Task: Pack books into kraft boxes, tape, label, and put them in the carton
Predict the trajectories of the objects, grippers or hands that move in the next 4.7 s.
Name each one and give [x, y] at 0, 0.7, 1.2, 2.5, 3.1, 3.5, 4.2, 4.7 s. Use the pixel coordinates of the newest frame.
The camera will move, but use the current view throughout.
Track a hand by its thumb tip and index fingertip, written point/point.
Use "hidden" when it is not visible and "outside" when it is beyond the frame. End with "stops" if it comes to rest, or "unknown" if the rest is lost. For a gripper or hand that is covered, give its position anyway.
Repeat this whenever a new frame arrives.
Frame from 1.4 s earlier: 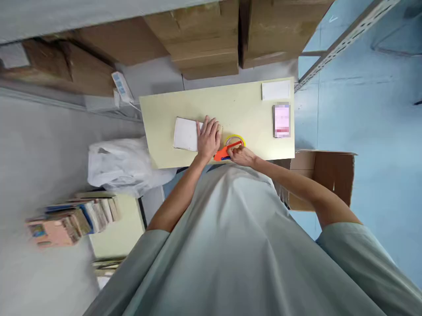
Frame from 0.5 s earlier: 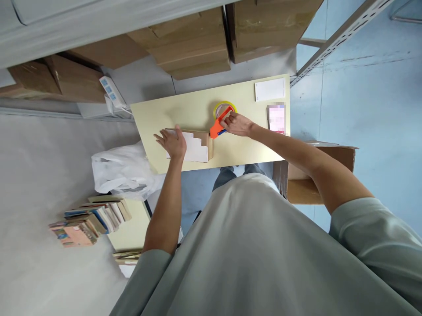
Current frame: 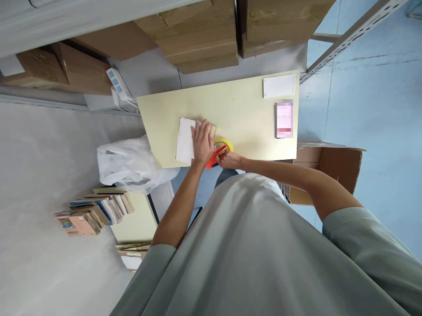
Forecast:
small kraft box with white patches: [194, 141] [197, 141] [190, 141] [195, 140] [191, 139] [172, 144] [151, 163] [195, 142]
orange and blue tape dispenser: [219, 154] [233, 115] [227, 138] hidden [232, 114] [227, 102] outside outside
left hand: [211, 133]/[212, 124] [215, 140]/[219, 130] [209, 135]/[205, 124] [215, 146]/[215, 137] [215, 146]/[216, 136] [205, 131]/[204, 115] [67, 67]/[48, 26] [180, 119]/[179, 114]
right hand: [223, 158]/[218, 156] [235, 122]/[233, 115] [232, 142]/[226, 138] unknown

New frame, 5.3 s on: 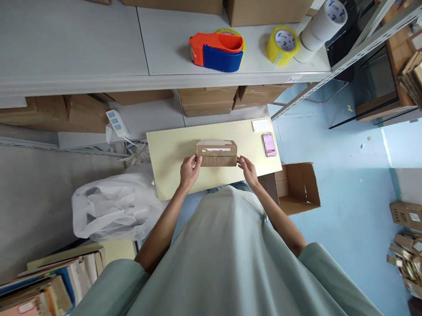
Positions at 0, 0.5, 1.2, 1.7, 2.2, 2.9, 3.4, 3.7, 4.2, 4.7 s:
left hand: [200, 156]/[200, 157] [201, 161]/[202, 166] [200, 161]/[201, 169] [204, 164]/[206, 163] [202, 166]/[204, 160] [251, 131]/[250, 129] [250, 134]/[249, 129] [253, 127]/[250, 128] [254, 124]/[252, 127] [252, 130]/[247, 127]
right hand: [241, 157]/[237, 155] [237, 153]/[234, 152] [233, 155]/[230, 164] [237, 162]/[236, 160] [247, 157]/[243, 152] [267, 126]/[265, 126] [265, 128]/[262, 128] stops

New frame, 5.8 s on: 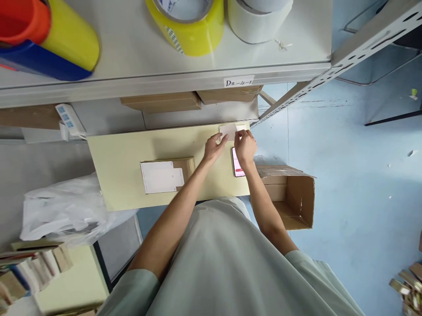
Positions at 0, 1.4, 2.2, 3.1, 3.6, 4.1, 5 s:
white shipping label: [228, 132] [208, 134] [183, 143] [179, 200] [118, 235] [92, 237] [79, 267]
left hand: [227, 135]/[225, 135] [199, 125]/[198, 132] [171, 142]/[172, 145] [163, 222]/[170, 217] [108, 264]/[118, 254] [83, 274]/[95, 264] [87, 271]/[94, 269]
right hand: [237, 132]/[234, 135] [219, 125]/[220, 138] [215, 123]/[218, 136] [174, 213]/[188, 213] [112, 249]/[146, 242] [96, 242]/[133, 237] [94, 267]/[101, 264]

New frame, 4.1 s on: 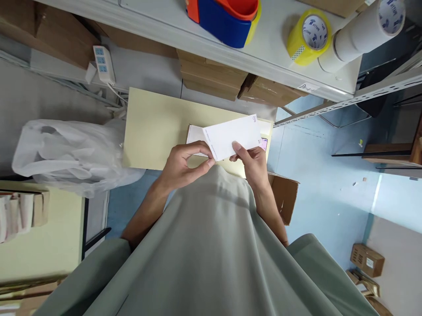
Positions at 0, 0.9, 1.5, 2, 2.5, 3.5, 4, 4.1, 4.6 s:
white shipping label: [231, 138] [212, 157] [198, 145] [180, 139] [169, 139] [232, 146] [222, 149] [218, 149] [221, 154]
white label backing paper: hidden hidden [183, 145] [87, 111] [46, 92] hidden hidden hidden hidden
left hand: [216, 161]/[214, 162] [213, 163]/[211, 166] [167, 151]/[169, 151] [82, 122]/[84, 123] [64, 93]/[41, 83] [223, 152]/[217, 152] [211, 150]/[206, 152] [206, 149]/[201, 151] [209, 153]/[203, 155]
right hand: [232, 142]/[231, 156] [217, 162]/[214, 165] [213, 150]/[216, 155] [183, 143]/[194, 151] [180, 142]/[191, 150] [221, 161]/[219, 164] [227, 161]/[227, 160] [237, 156]/[236, 156] [236, 154]/[236, 158]

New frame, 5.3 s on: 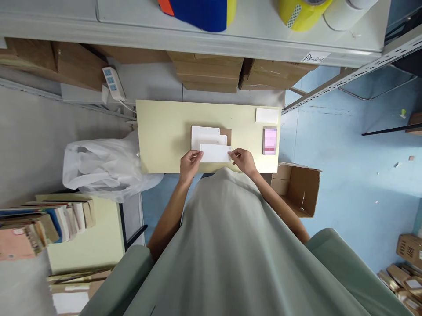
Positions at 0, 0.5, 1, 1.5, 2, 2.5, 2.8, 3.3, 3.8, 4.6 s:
small kraft box with white patches: [211, 140] [211, 140] [211, 140] [211, 140] [211, 140] [211, 140] [211, 142] [212, 145] [224, 164] [254, 199]
white shipping label: [216, 153] [214, 143] stops
left hand: [204, 150]/[201, 153] [201, 141]/[200, 143] [200, 141]/[200, 144] [207, 141]/[203, 137] [215, 153]/[204, 136] [216, 161]/[204, 143] [213, 163]/[203, 143] [214, 162]/[202, 145] [210, 174]/[194, 163] [236, 194]/[233, 187]
right hand: [229, 152]/[231, 157] [227, 142]/[226, 146] [226, 142]/[226, 146] [219, 148]/[220, 137] [216, 154]/[216, 137] [214, 158]/[205, 142] [212, 154]/[210, 135] [226, 157]/[225, 143] [239, 174]/[246, 158] [264, 208]/[264, 196]

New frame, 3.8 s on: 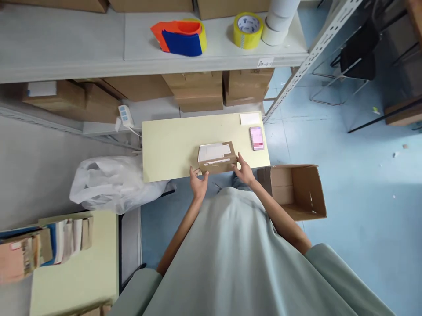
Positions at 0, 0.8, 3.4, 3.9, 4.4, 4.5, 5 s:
small kraft box with white patches: [217, 157] [245, 184] [265, 166] [261, 154] stops
left hand: [207, 172]/[191, 163] [233, 186]/[229, 182] [271, 155]/[269, 152] [271, 151]/[269, 144] [285, 165]/[280, 161] [288, 168]/[283, 163] [298, 168]/[297, 168]
right hand: [232, 165]/[237, 151] [263, 196]/[261, 186] [274, 165]/[272, 166] unknown

